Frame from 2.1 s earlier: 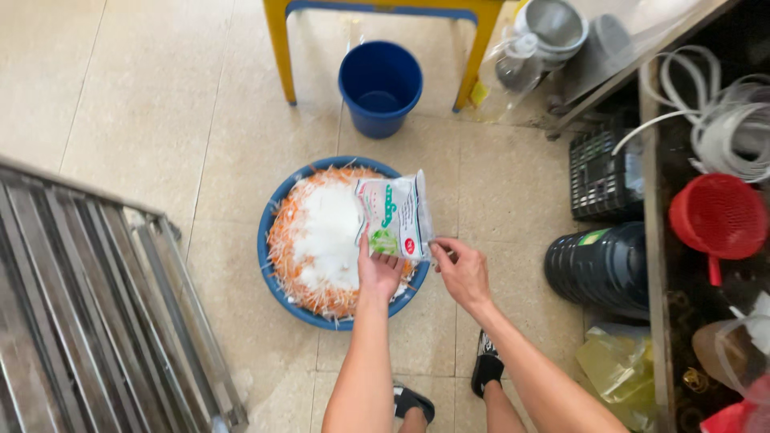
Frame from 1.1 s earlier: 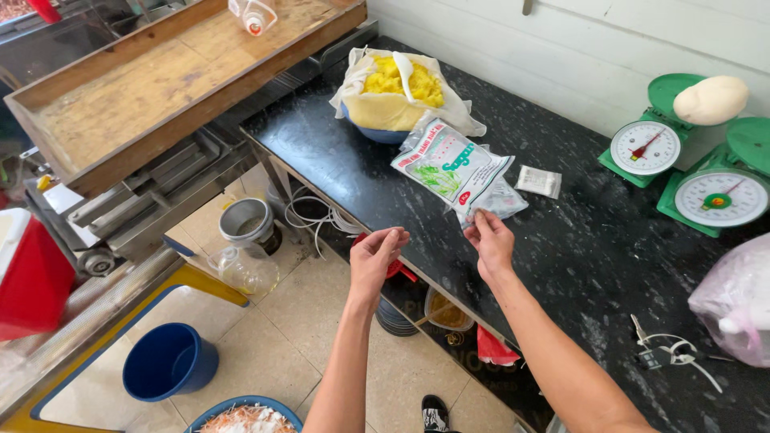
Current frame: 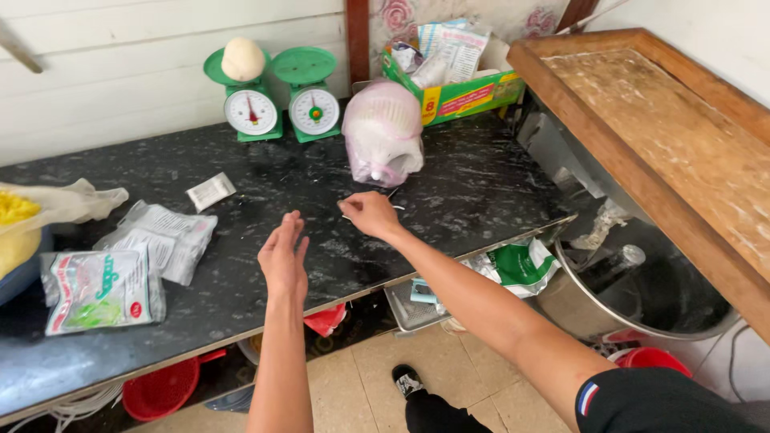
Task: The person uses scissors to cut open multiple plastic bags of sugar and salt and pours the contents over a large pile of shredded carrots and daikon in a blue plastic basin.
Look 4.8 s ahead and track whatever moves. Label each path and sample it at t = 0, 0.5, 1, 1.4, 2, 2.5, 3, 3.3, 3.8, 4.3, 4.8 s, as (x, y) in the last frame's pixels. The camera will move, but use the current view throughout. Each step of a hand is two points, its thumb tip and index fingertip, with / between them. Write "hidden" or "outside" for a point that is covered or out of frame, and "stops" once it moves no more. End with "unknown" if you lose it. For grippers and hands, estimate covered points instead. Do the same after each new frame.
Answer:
white and purple I-OT salt bag: (405, 58) (405, 58) (402, 69) (409, 31) (199, 224) outside outside outside outside outside outside
left hand: (288, 219)/(292, 216) (359, 166)/(357, 163) (364, 133)/(361, 133) (366, 130)/(365, 130) (198, 282)/(190, 250) outside outside outside outside outside outside
right hand: (340, 204)/(343, 204) (421, 67)/(422, 65) (412, 63)/(418, 55) (413, 15)/(413, 14) (217, 174)/(211, 171) outside outside outside outside outside outside

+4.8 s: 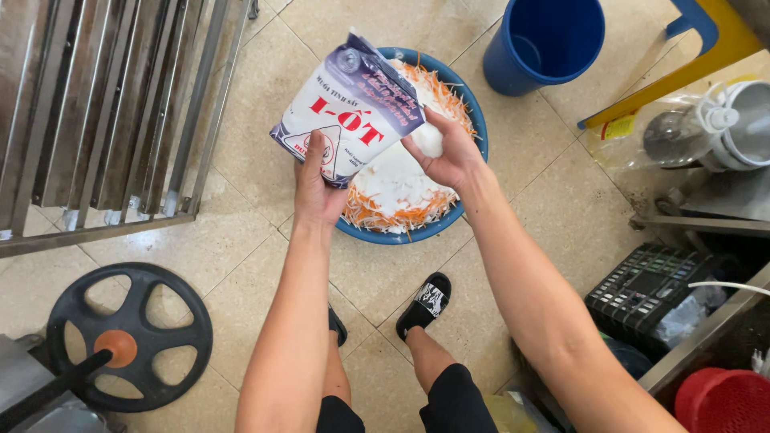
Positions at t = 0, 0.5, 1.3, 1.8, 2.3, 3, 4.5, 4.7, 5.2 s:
white and purple I-OT salt bag: (348, 112) (303, 138) (305, 153) (326, 154) (362, 150) (420, 159) (378, 145) (359, 144) (352, 148)
left hand: (315, 137)/(326, 111) (270, 164)/(295, 144) (274, 171)/(300, 152) (295, 168)/(322, 149) (338, 167)/(342, 149) (420, 169)/(401, 150) (339, 158)/(362, 147) (327, 160)/(355, 150) (323, 163)/(352, 154)
right hand: (427, 110)/(409, 107) (397, 154)/(392, 152) (438, 108)/(434, 103) (451, 163)/(446, 162) (424, 142)/(425, 131) (448, 151)/(432, 145) (437, 158)/(422, 159) (416, 173)/(408, 172) (423, 207)/(417, 202)

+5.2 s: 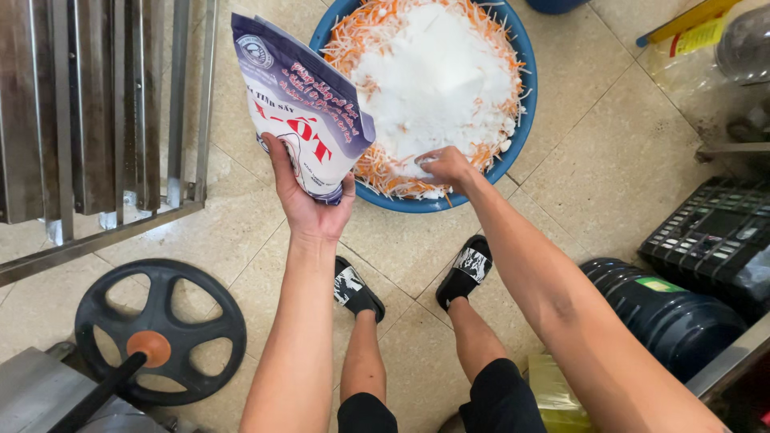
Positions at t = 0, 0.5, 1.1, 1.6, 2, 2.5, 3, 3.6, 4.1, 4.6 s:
white and purple I-OT salt bag: (301, 111) (313, 112) (359, 121) (356, 117) (366, 124) (338, 118) (291, 115) (298, 124) (398, 36) outside
left hand: (265, 137)/(305, 119) (274, 136)/(313, 119) (349, 131)/(328, 115) (351, 123)/(334, 113) (363, 133)/(339, 122) (324, 127)/(314, 116) (254, 144)/(292, 119) (262, 141)/(306, 119) (349, 32)/(389, 33) outside
right hand: (423, 167)/(416, 162) (480, 100)/(479, 85) (435, 80)/(406, 91) (419, 97)/(399, 94) (412, 104)/(394, 101) (409, 100)/(391, 97) (416, 115)/(408, 108) (420, 84)/(428, 78) outside unknown

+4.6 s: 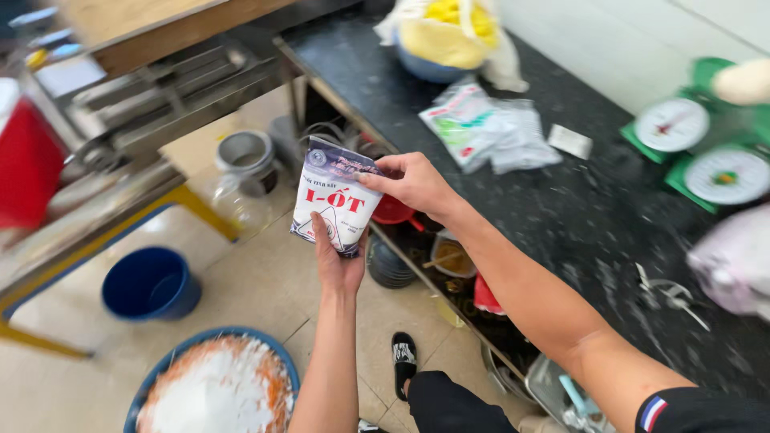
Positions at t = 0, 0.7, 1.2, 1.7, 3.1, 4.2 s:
white and purple I-OT salt bag: (336, 197) outside outside outside hidden hidden
left hand: (313, 218)/(329, 202) (696, 220)/(691, 228) (746, 212)/(738, 214) (711, 197)/(703, 198) (168, 382)/(162, 381) (140, 408)/(144, 396)
right hand: (367, 178)/(368, 183) outside outside outside (151, 356)/(144, 379) (159, 387)/(155, 389)

